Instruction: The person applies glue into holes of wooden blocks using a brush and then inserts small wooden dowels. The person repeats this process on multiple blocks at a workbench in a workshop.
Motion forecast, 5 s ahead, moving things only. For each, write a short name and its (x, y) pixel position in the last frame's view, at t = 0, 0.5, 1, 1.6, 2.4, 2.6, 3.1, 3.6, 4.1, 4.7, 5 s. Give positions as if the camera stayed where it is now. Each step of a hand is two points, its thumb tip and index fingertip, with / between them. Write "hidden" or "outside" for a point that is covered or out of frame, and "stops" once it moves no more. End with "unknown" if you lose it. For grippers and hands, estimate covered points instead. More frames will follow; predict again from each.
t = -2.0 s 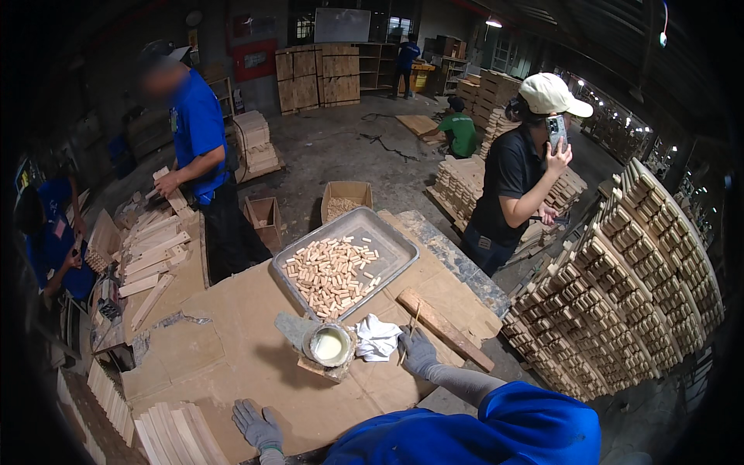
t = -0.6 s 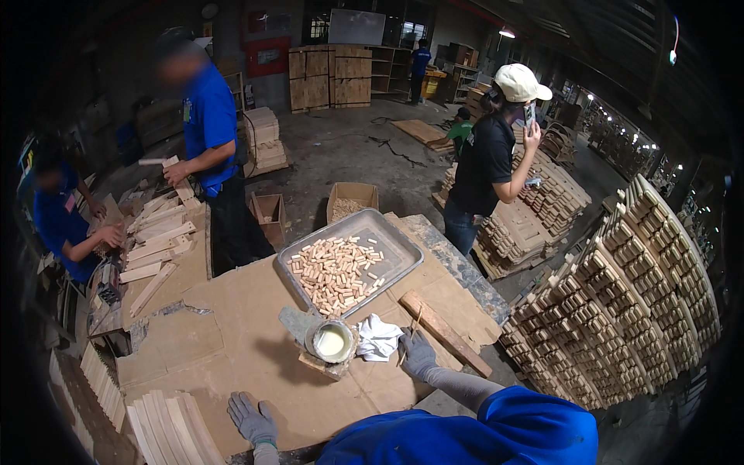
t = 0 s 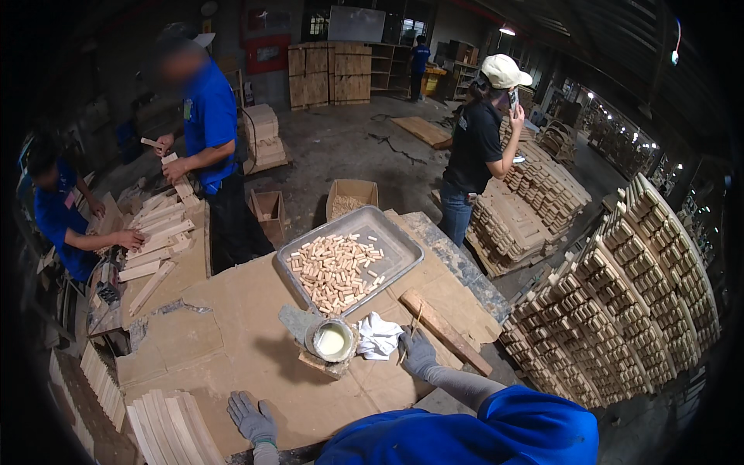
thin wooden glue brush: (412, 332) (411, 334) (411, 331) (411, 325) (416, 326) (416, 325) (417, 328) (390, 332) (389, 330) (387, 328) (379, 331)
bundle of drilled wooden slats: (198, 427) (198, 427) (198, 427) (198, 427) (227, 433) (240, 431) (222, 413) (259, 357) (302, 389) (240, 408) (258, 428)
right hand: (402, 347)/(403, 333) (403, 346)/(404, 332) (403, 340)/(403, 328) (403, 333)/(402, 324) (407, 334)/(406, 324) (407, 334)/(406, 324) (408, 336)/(408, 329) (369, 314)/(355, 293) (286, 365)/(271, 347) (388, 324)/(382, 320) (374, 333)/(373, 327)

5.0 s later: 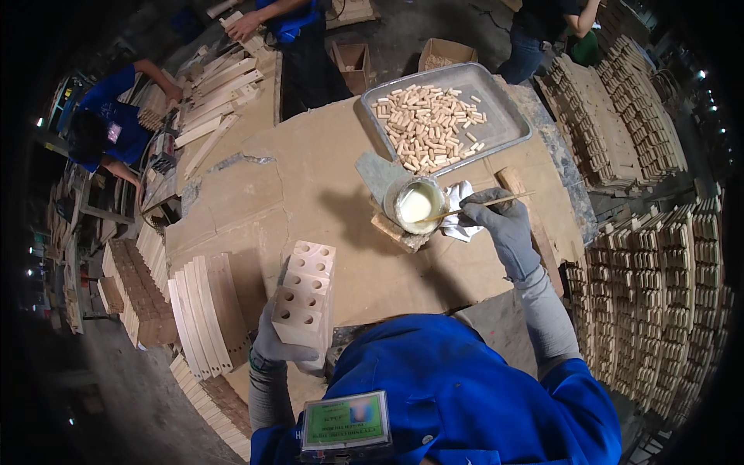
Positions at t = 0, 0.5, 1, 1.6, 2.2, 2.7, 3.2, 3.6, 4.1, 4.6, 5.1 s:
thin wooden glue brush: (477, 207) (487, 232) (487, 194) (448, 193) (442, 198) (444, 194) (438, 204) (447, 193) (433, 209) (476, 198) (469, 244)
bundle of drilled wooden slats: (305, 302) (325, 302) (363, 308) (369, 316) (368, 315) (370, 311) (370, 310) (369, 308) (369, 304) (356, 294) (346, 300)
left hand: (312, 356)/(300, 282) (329, 352)/(317, 268) (353, 360)/(360, 261) (364, 366)/(367, 267) (363, 362)/(366, 266) (369, 356)/(366, 262) (371, 350)/(367, 259) (372, 345)/(366, 257) (372, 341)/(370, 256) (355, 335)/(355, 258) (345, 336)/(345, 263)
right hand: (471, 208)/(470, 200) (476, 220)/(476, 221) (484, 182)/(476, 179) (428, 202)/(425, 195) (423, 204)/(421, 199) (425, 201)/(424, 196) (416, 216)/(420, 211) (426, 200)/(427, 201) (415, 221)/(412, 207) (473, 196)/(470, 192) (457, 248)/(460, 236)

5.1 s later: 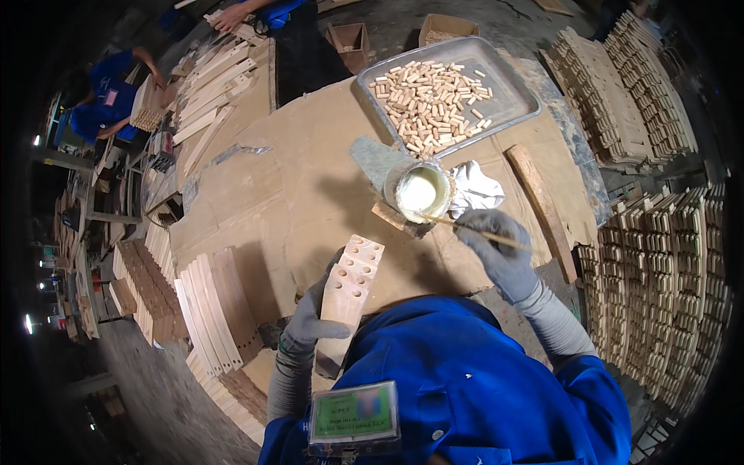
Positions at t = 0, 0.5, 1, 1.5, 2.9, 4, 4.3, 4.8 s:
thin wooden glue brush: (477, 231) (465, 196) (447, 206) (482, 188) (458, 186) (457, 199) (459, 192) (487, 175)
bundle of drilled wooden slats: (348, 296) (370, 297) (376, 302) (366, 287) (365, 297) (365, 299) (365, 296) (361, 291)
left hand: (349, 333)/(347, 255) (377, 330)/(372, 243) (383, 338)/(376, 247) (369, 329)/(363, 242) (361, 349)/(362, 250) (361, 349)/(363, 256) (363, 345)/(364, 253) (357, 341)/(358, 252)
right hand: (464, 236)/(467, 223) (460, 187)/(456, 183) (414, 230)/(418, 216) (467, 193)/(463, 182) (437, 199)/(431, 187) (436, 226)/(432, 201) (435, 223)/(432, 207) (475, 177)/(474, 172)

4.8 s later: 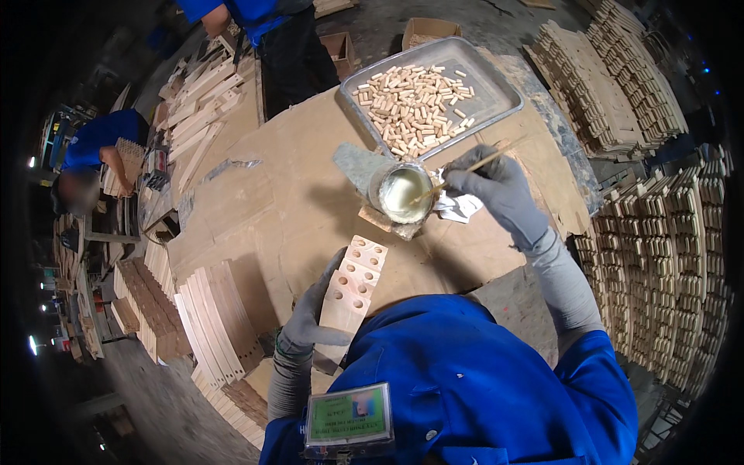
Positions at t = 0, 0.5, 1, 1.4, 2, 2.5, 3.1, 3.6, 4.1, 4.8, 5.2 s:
thin wooden glue brush: (465, 172) (466, 242) (442, 187) (435, 188) (424, 198) (438, 182) (458, 237) (474, 246) (447, 223) (428, 198) (429, 204)
right hand: (453, 175)/(453, 170) (445, 243)/(448, 233) (417, 194)/(418, 184) (404, 210)/(410, 201) (400, 211)/(397, 199) (408, 199)/(409, 192) (440, 243)/(446, 230) (453, 248)/(457, 234) (452, 211)/(455, 203) (397, 226)/(399, 215) (399, 227)/(403, 216)

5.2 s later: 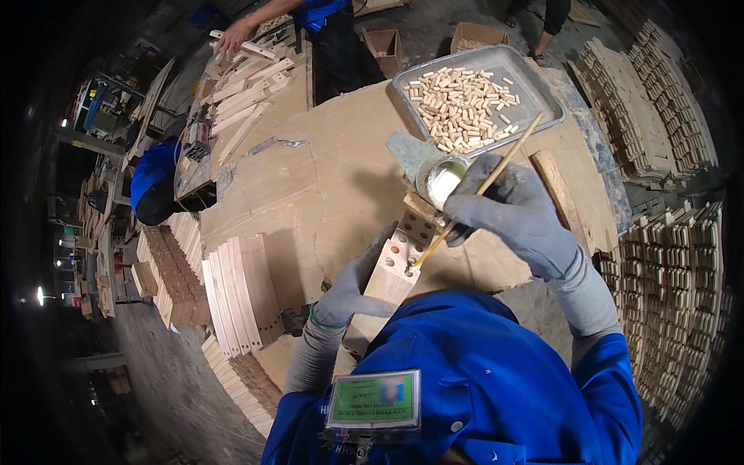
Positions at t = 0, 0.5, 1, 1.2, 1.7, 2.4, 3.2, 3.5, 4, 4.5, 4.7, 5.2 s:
thin wooden glue brush: (480, 189) (475, 192) (536, 157) (522, 191) (529, 220) (562, 180) (607, 187) (581, 144) (567, 148) (565, 171) (545, 175) (519, 165)
bundle of drilled wooden slats: (393, 276) (394, 275) (361, 262) (334, 251) (287, 195) (327, 135) (320, 133) stops
bundle of drilled wooden slats: (257, 291) (257, 291) (257, 291) (257, 291) (257, 291) (257, 291) (257, 291) (257, 291) (270, 273) (268, 277) (271, 277) (295, 260)
left hand: (395, 312)/(393, 229) (393, 311)/(394, 230) (367, 309)/(359, 222) (341, 294)/(328, 231) (297, 184)/(291, 151) (344, 129)/(320, 117) (339, 251)/(314, 239) (298, 302)/(265, 318) (267, 323)/(281, 318) (273, 309)/(276, 301) (263, 280)/(266, 276) (298, 257)/(268, 259)
right hand: (452, 206)/(454, 199) (444, 214)/(438, 192) (519, 158)/(527, 154) (496, 188)/(511, 184) (513, 219)/(516, 211) (544, 181)/(551, 175) (580, 167)/(580, 160) (544, 140)/(543, 113) (522, 136)/(520, 109) (524, 153)/(523, 125) (509, 162)/(508, 130) (499, 164)/(498, 132)

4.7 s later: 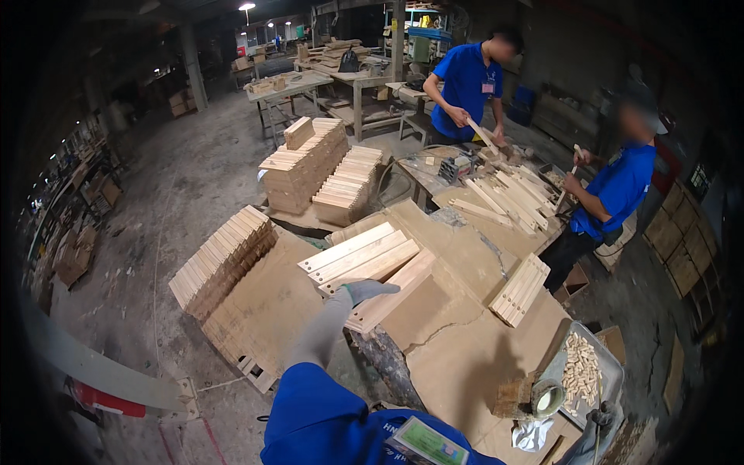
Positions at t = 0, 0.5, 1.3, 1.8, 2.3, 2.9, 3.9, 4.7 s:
thin wooden glue brush: (598, 432) (595, 420) (583, 438) (553, 398) (552, 414) (558, 431) (536, 455) (622, 392)
bundle of drilled wooden slats: (393, 292) (413, 308) (483, 330) (508, 386) (506, 389) (505, 388) (507, 392) (528, 409)
left hand: (398, 290)/(390, 287) (425, 314)/(404, 282) (486, 360)/(486, 297) (480, 409)/(502, 363) (494, 416)/(514, 358) (488, 420)/(512, 358) (490, 419)/(511, 357) (494, 437)/(546, 376)
right hand: (596, 415)/(608, 404) (593, 412)/(604, 402) (591, 416)/(597, 399) (549, 382)/(546, 361) (553, 389)/(562, 372) (554, 420)/(561, 419) (530, 443)/(539, 439) (618, 384)/(616, 385)

